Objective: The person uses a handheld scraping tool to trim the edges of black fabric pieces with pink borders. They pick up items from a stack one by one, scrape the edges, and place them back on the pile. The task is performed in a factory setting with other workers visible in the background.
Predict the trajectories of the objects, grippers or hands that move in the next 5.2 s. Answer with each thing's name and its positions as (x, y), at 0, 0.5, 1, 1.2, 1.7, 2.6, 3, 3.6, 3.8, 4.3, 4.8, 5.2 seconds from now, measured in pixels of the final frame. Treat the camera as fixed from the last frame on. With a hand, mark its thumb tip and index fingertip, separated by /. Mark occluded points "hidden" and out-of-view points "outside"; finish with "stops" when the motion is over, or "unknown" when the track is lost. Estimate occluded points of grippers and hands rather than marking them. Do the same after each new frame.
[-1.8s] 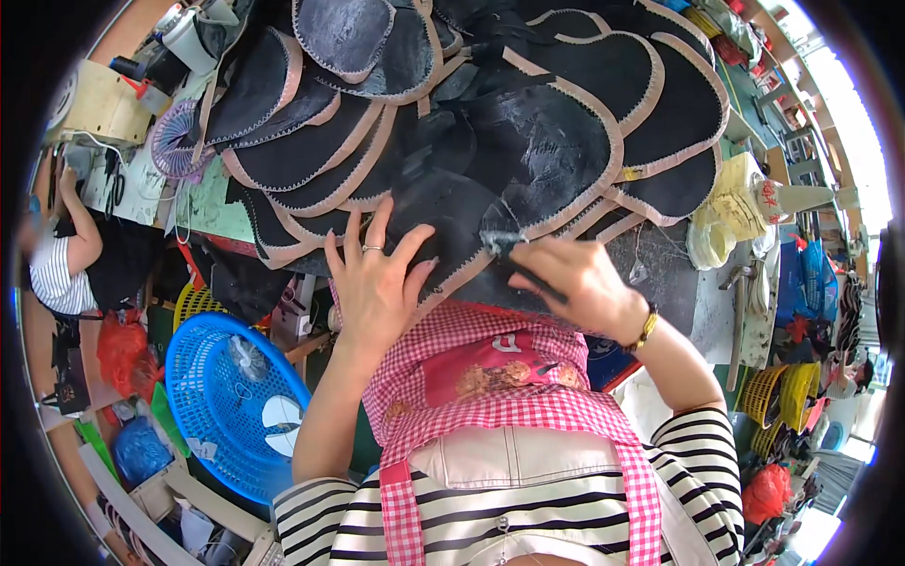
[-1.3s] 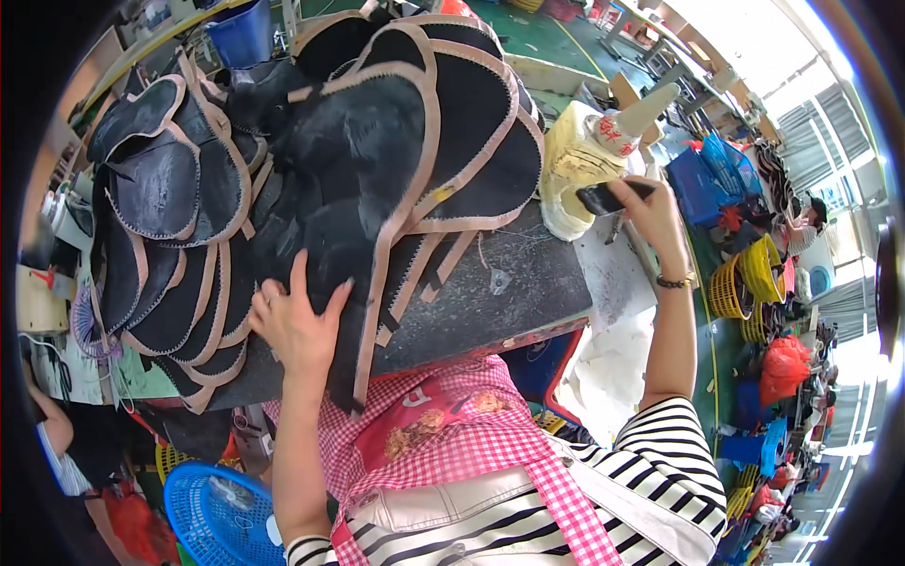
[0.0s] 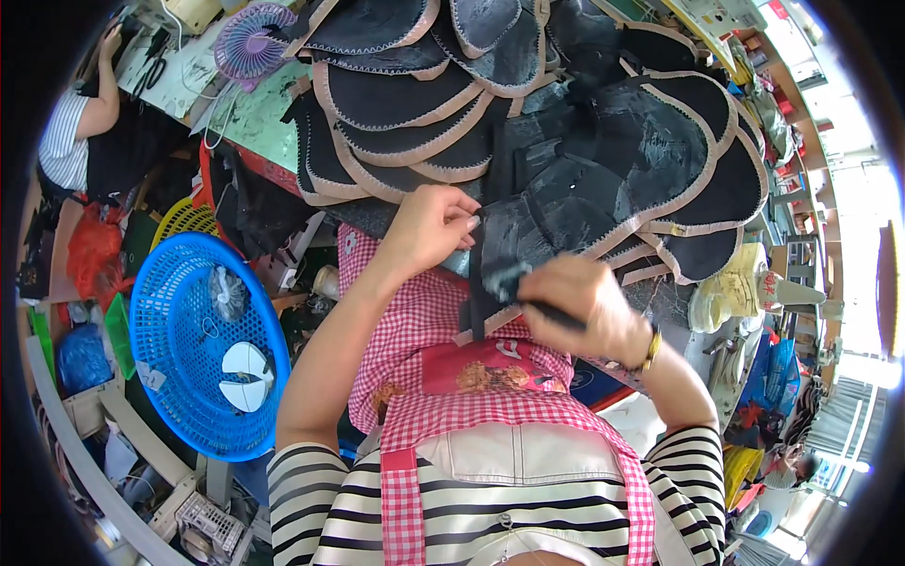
black-handled glue brush: (534, 301) (643, 196) (654, 201) (655, 200) (749, 233) (734, 328) (723, 321) (669, 220) (633, 182) (656, 196) (672, 227) (740, 315)
black fabric piece with pink trim: (580, 198) (564, 204) (563, 199) (558, 198) (667, 104) outside stops
black fabric piece with pink trim: (668, 93) (668, 93) (668, 93) (668, 93) (637, 102) (573, 126) (589, 208) (556, 232) (574, 233) (540, 228) (545, 228) (545, 213)
left hand: (472, 221)/(474, 214) (533, 186)/(515, 145) (541, 197)/(516, 158) (542, 194)/(519, 166) (623, 88)/(656, 79) (612, 175)/(610, 133) (575, 273)/(604, 224) (582, 216)/(582, 181) (587, 216)/(583, 188) (598, 293)/(625, 262) (575, 290)/(607, 261) (531, 279)/(569, 259)
right hand: (536, 311)/(533, 295) (658, 194)/(653, 194) (652, 189)/(652, 192) (659, 194)/(654, 195) (771, 243)/(756, 234) (743, 324)/(736, 326) (731, 321)/(726, 321) (689, 220)/(684, 207) (652, 179)/(651, 178) (666, 186)/(658, 180) (666, 233)/(665, 221) (745, 306)/(742, 309)

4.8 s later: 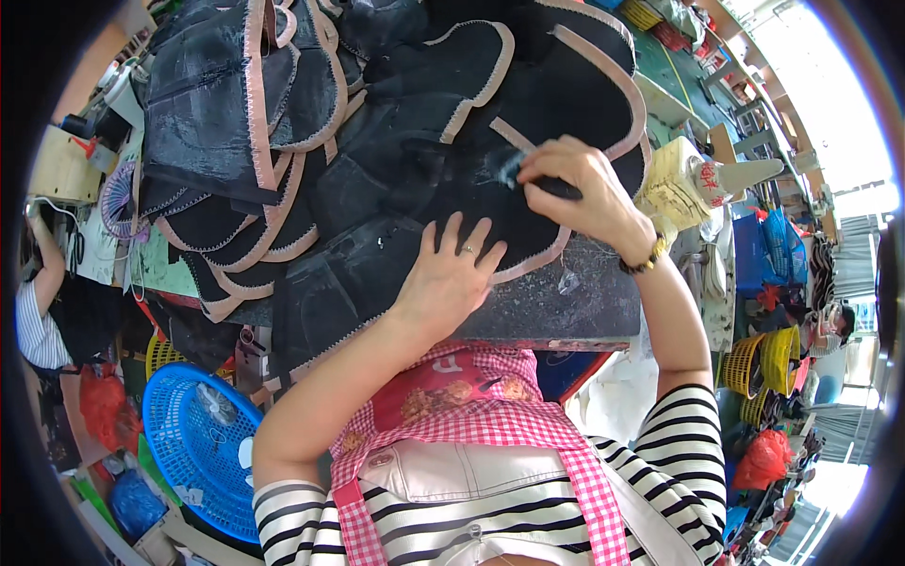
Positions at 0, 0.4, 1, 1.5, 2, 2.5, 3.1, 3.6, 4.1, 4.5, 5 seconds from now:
black-handled glue brush: (542, 180) (686, 230) (493, 147) (529, 300) (554, 219) (686, 248) (519, 211) (494, 254) (675, 241) (529, 233) (552, 235)
black fabric piece with pink trim: (424, 241) (403, 234) (382, 235) (386, 239) (394, 243) (426, 228) (398, 243) (383, 244) (438, 227) (399, 244) (424, 243)
left hand: (480, 287)/(499, 244) (423, 300)/(455, 262) (436, 289)/(466, 260) (426, 300)/(438, 259) (405, 303)/(425, 270) (441, 277)/(454, 241) (405, 307)/(430, 282) (401, 309)/(407, 287) (330, 282)/(317, 250) (283, 285)/(273, 273) (298, 289)/(300, 284)
right hand: (535, 191)/(531, 178) (687, 219)/(688, 221) (497, 150)/(498, 155) (535, 287)/(536, 282) (547, 227)/(549, 217) (686, 241)/(684, 239) (544, 214)/(539, 210) (497, 269)/(490, 253) (679, 236)/(677, 241) (549, 220)/(534, 221) (559, 231)/(551, 230)

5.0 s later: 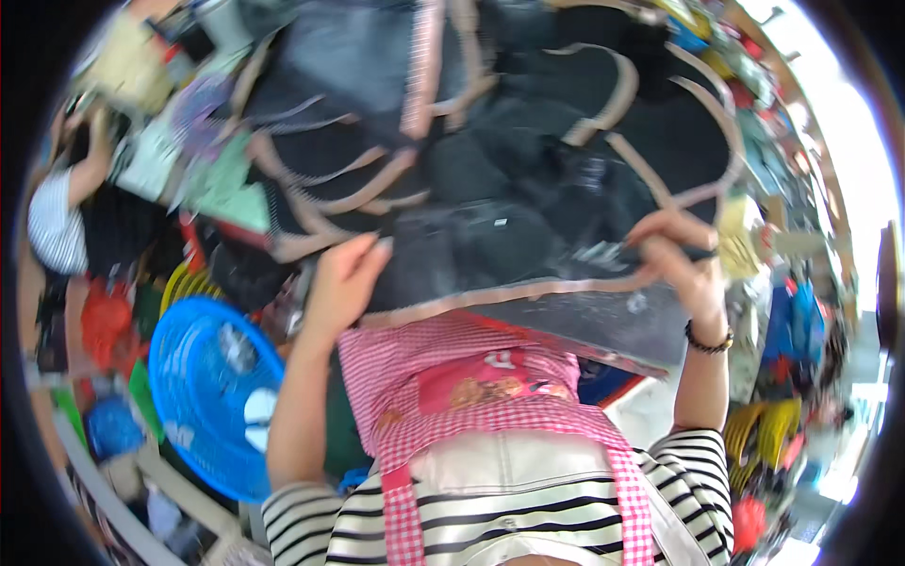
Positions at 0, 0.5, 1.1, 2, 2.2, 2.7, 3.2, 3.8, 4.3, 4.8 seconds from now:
black-handled glue brush: (643, 250) (719, 279) (436, 291) (732, 245) (741, 273) (726, 291) (745, 291) (732, 310) (585, 184) (598, 179)
black fabric piece with pink trim: (516, 233) (515, 225) (519, 238) (588, 170) outside outside hidden hidden hidden hidden
black fabric piece with pink trim: (544, 99) (544, 99) (544, 99) (544, 99) (544, 99) (544, 99) (537, 76) (520, 218) (513, 230) (520, 224)
left hand: (376, 250)/(377, 247) (361, 248)/(369, 226) (397, 254)/(416, 225) (496, 72)/(554, 56) unknown
right hand: (651, 248)/(643, 247) (727, 277)/(726, 275) (425, 292)/(422, 275) (756, 244)/(740, 225) (769, 266)/(756, 246) (750, 290)/(740, 278) (753, 285)/(744, 284) (742, 296)/(735, 299) (583, 176)/(581, 168) (598, 168)/(599, 163)

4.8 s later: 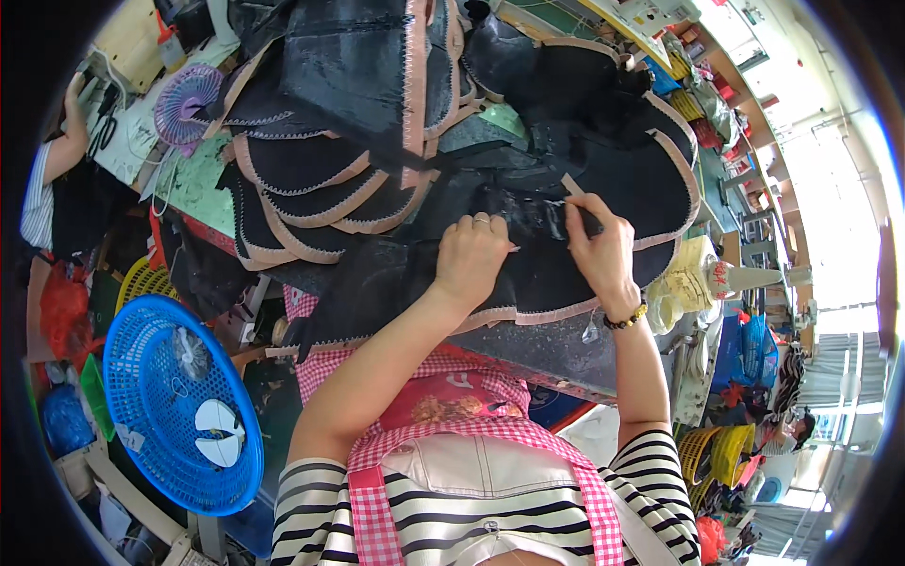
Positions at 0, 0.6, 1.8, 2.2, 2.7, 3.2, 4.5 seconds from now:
black-handled glue brush: (568, 219) (581, 276) (594, 230) (594, 289) (530, 319) (683, 348) (433, 235)
black fabric piece with pink trim: (488, 255) (453, 260) (458, 254) (459, 259) (460, 255) (484, 248) (464, 271)
left hand: (512, 247)/(491, 233) (514, 319)/(530, 282) (481, 322)/(509, 303) (482, 327)/(493, 286) (470, 321)/(482, 292) (453, 320)/(471, 300) (342, 288)/(335, 279)
right hand: (569, 209)/(571, 205) (583, 288)/(585, 271) (591, 238)/(594, 238) (584, 299)/(583, 307) (530, 302)/(540, 303) (686, 330)/(675, 344) (421, 232)/(422, 240)

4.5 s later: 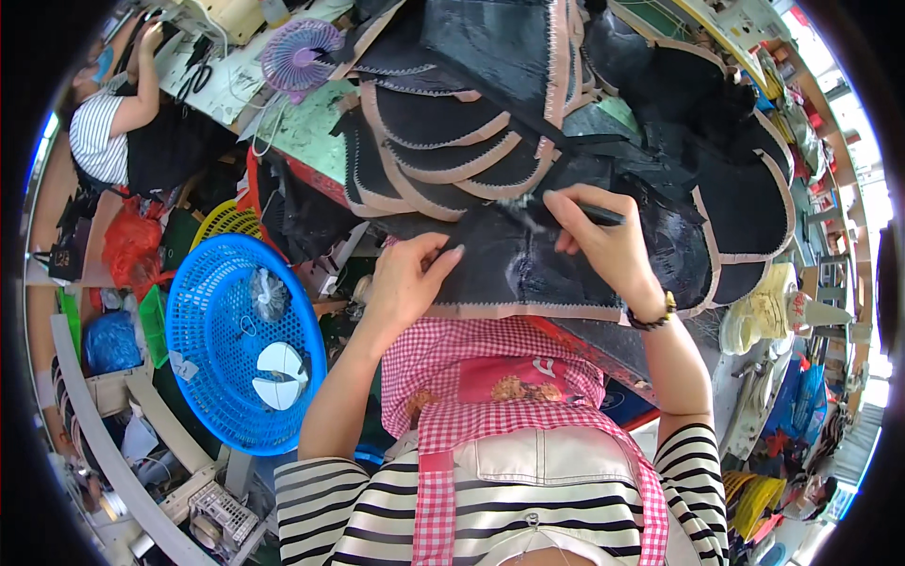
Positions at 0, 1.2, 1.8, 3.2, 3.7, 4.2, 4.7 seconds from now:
black-handled glue brush: (559, 211) (710, 299) (718, 319) (749, 337) (714, 248) (720, 252) (776, 303)
black fabric piece with pink trim: (573, 255) (583, 256) (582, 256) (564, 22) stops
black pink-trimmed fabric piece with yellow tag: (738, 205) (738, 205) (738, 205) (669, 264) (642, 275) (643, 276) (662, 248)
left hand: (453, 249)/(445, 241) (497, 248)/(498, 198) (572, 257)/(574, 227) (625, 276)/(655, 209) (621, 289)/(641, 224) (625, 293)/(643, 233) (611, 282)/(642, 228)
right hand: (548, 205)/(546, 213) (700, 282)/(691, 292) (732, 317)/(726, 318) (757, 335)/(753, 338) (727, 240)/(715, 243) (730, 234)/(725, 247) (780, 297)/(775, 298)

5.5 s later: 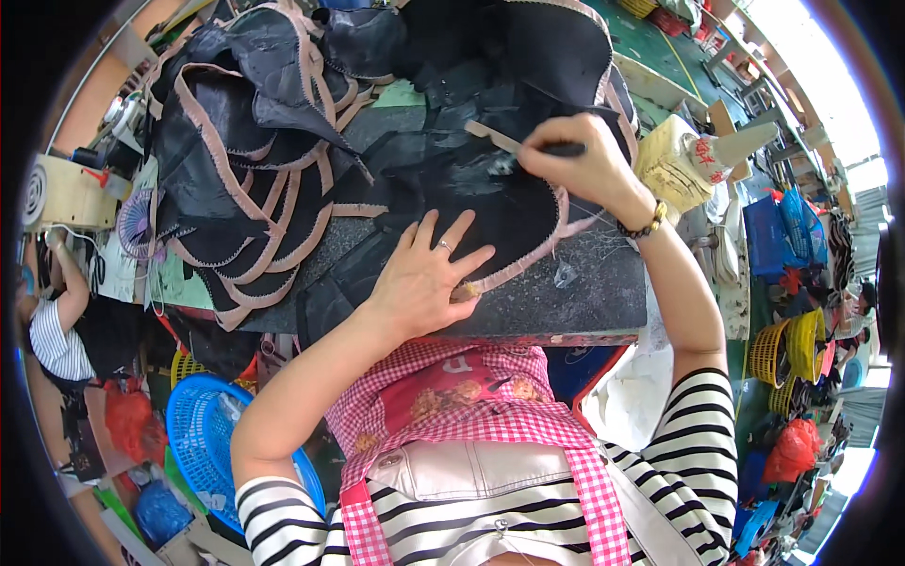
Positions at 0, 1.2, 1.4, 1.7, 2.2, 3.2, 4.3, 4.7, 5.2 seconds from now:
black-handled glue brush: (537, 153) (594, 220) (685, 214) (688, 269) (518, 198) (364, 333) (608, 152) (680, 239) (517, 176)
black pink-trimmed fabric piece with yellow tag: (438, 233) (421, 237) (456, 199) (436, 223) (415, 231) (404, 247) (457, 240) (458, 264) (445, 286)
left hand: (468, 297)/(487, 250) (430, 304)/(440, 265) (460, 263)/(468, 225) (390, 318)/(373, 283) (349, 323)/(342, 297) (331, 330)/(312, 302) (425, 192)/(409, 198) (425, 222)/(424, 230) (428, 232)/(428, 245)
right hand: (536, 164)/(538, 161) (604, 213)/(601, 217) (682, 196)/(683, 202) (695, 240)/(689, 254) (499, 211)/(510, 202) (355, 332)/(360, 324) (608, 127)/(608, 144) (690, 225)/(687, 239) (511, 155)/(527, 164)

